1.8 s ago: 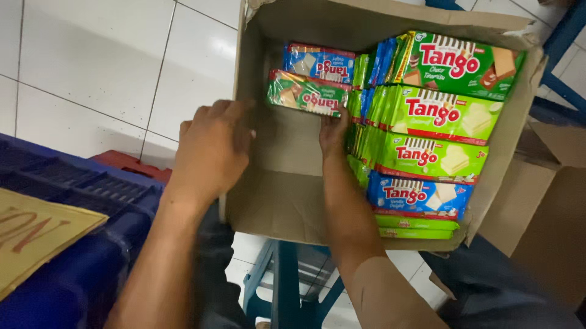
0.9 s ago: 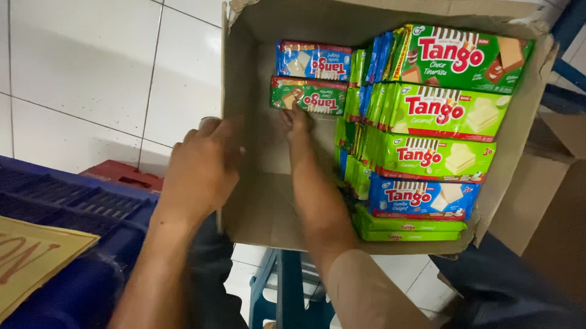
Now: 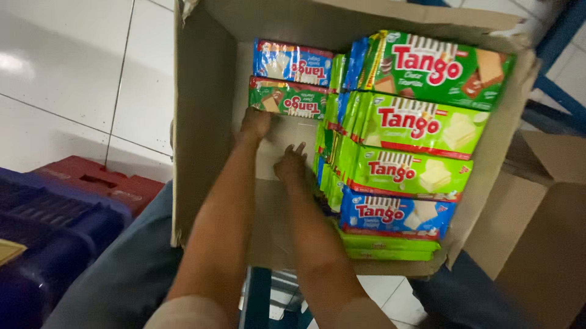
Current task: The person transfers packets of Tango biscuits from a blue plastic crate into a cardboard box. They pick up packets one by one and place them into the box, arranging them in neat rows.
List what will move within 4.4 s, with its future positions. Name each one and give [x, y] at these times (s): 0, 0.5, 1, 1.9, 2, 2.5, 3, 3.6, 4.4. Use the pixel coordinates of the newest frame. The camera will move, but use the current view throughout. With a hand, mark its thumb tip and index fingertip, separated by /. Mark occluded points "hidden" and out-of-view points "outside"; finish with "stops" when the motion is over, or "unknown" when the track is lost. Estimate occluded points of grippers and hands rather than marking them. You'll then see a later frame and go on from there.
light green Tango packet stack: hidden hidden hidden outside outside outside outside [280, 142] [295, 132]
left hand: [268, 118]/[263, 114] [285, 129]/[282, 125] [278, 204]/[276, 200] outside outside outside unknown
right hand: [278, 169]/[292, 149] [274, 176]/[295, 152] [263, 195]/[272, 192] outside outside outside [343, 257]/[329, 217] [429, 199]/[415, 163] [372, 233]/[351, 207]

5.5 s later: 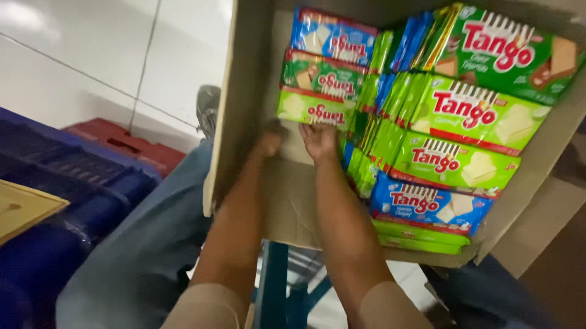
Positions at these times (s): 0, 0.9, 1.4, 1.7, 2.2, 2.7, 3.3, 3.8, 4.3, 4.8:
light green Tango packet stack: [316, 109] [325, 96] stops
light green Tango packet stack: outside outside outside outside outside hidden [315, 144] [322, 128] [325, 136] [322, 136]
left hand: [286, 136]/[283, 137] outside outside outside outside unknown
right hand: [313, 123]/[313, 118] [296, 224]/[301, 206] [335, 205]/[339, 183] [336, 212]/[339, 182] [370, 214]/[373, 183] [469, 208]/[483, 170] [474, 216]/[486, 169] [485, 213]/[490, 167] [485, 225]/[491, 175] [454, 216]/[456, 179]

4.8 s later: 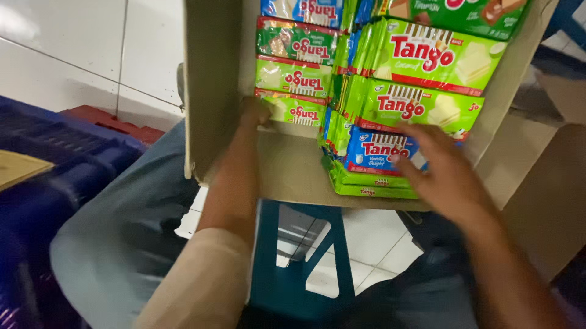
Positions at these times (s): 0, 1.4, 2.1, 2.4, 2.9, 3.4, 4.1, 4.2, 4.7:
light green Tango packet stack: [289, 110] [283, 105] [289, 94] stops
light green Tango packet stack: outside outside outside outside outside outside outside outside [196, 124]
left hand: [275, 115]/[270, 116] [134, 79]/[152, 52] [155, 71]/[156, 34] [109, 154]/[114, 111] outside outside outside outside [202, 203]/[165, 99]
right hand: [395, 166]/[394, 132] [270, 137]/[269, 131] [279, 141]/[279, 138] [255, 178]/[257, 164] [187, 215]/[177, 215] outside [215, 307]/[186, 283] [268, 268]/[252, 232] [402, 130]/[409, 91]

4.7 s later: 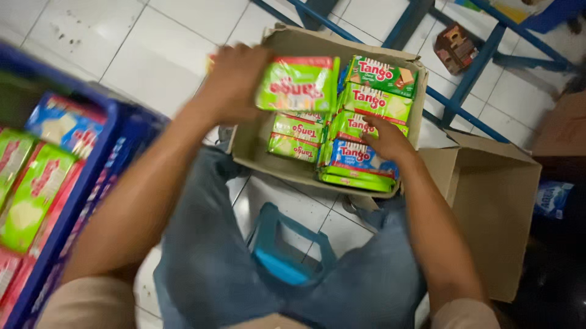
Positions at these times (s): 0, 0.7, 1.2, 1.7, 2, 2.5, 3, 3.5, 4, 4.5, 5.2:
light green Tango packet stack: [275, 82] [303, 79] [308, 82] [309, 82] [310, 81] [308, 70] [306, 82] [307, 91] stops
left hand: [266, 119]/[274, 65] [293, 97]/[305, 75] [306, 89]/[281, 72] [291, 84]/[290, 82] [299, 88]/[290, 82] [296, 88]/[298, 81] [266, 93]/[262, 67] [257, 92]/[256, 72] [173, 127]/[175, 103] outside outside
right hand: [361, 139]/[363, 123] [351, 131]/[350, 113] [349, 138]/[350, 120] [352, 150]/[361, 133] [351, 149]/[361, 133] [325, 126]/[323, 118] [276, 105]/[274, 88] [274, 129]/[276, 110] [250, 144]/[248, 140] outside outside

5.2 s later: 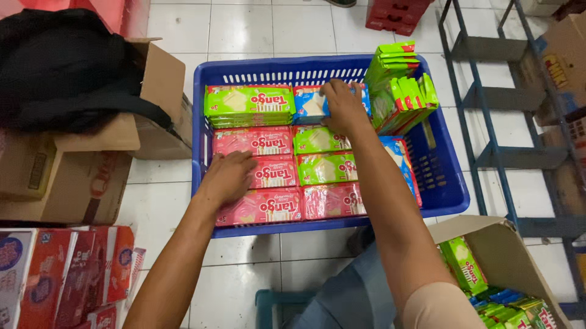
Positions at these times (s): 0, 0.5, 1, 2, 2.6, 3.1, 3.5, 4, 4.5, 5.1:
blue Tango packet stack: [330, 101] [373, 128] [568, 248] [459, 280] [460, 275] [466, 282] [463, 285] [455, 273] stops
light green Tango packet stack: [249, 103] [249, 103] [249, 103] [249, 103] [249, 103] [249, 103] [249, 103] [249, 103] [249, 103] [259, 112]
left hand: [251, 181]/[258, 169] [249, 176]/[259, 162] [508, 268]/[517, 254] [488, 251]/[488, 242] [484, 254]/[487, 246] [488, 260]/[488, 250] [489, 257]/[490, 248] [509, 256]/[510, 250] [383, 190]/[390, 182] [267, 140]/[268, 107]
right hand: [326, 126]/[325, 98] [362, 161]/[367, 116] [527, 267]/outside [446, 283]/[461, 272] [447, 278]/[453, 265] [446, 253]/[449, 244] [438, 264]/[446, 252] [454, 262]/[459, 258] [409, 213]/[412, 207] [391, 215]/[392, 212]

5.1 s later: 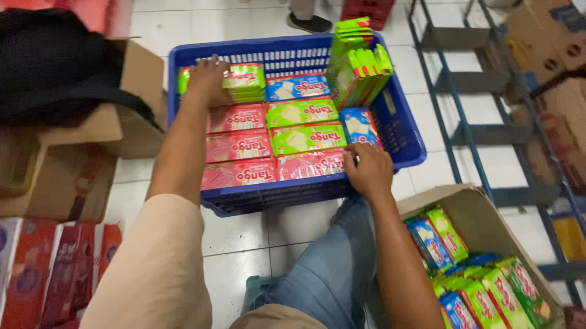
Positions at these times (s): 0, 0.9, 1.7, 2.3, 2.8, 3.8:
light green Tango packet stack: [223, 81] [513, 178] [429, 240] [429, 240] [424, 242] [423, 235]
left hand: [231, 106]/[229, 74] [445, 192]/[486, 155] [403, 252]/[421, 244] [404, 244]/[396, 213] [403, 239]/[396, 227] [399, 231]/[390, 226]
right hand: [346, 158]/[348, 157] [503, 235]/[512, 228] [482, 283]/[484, 277] [438, 283]/[437, 280] [434, 277]/[426, 272] [401, 252]/[398, 251]

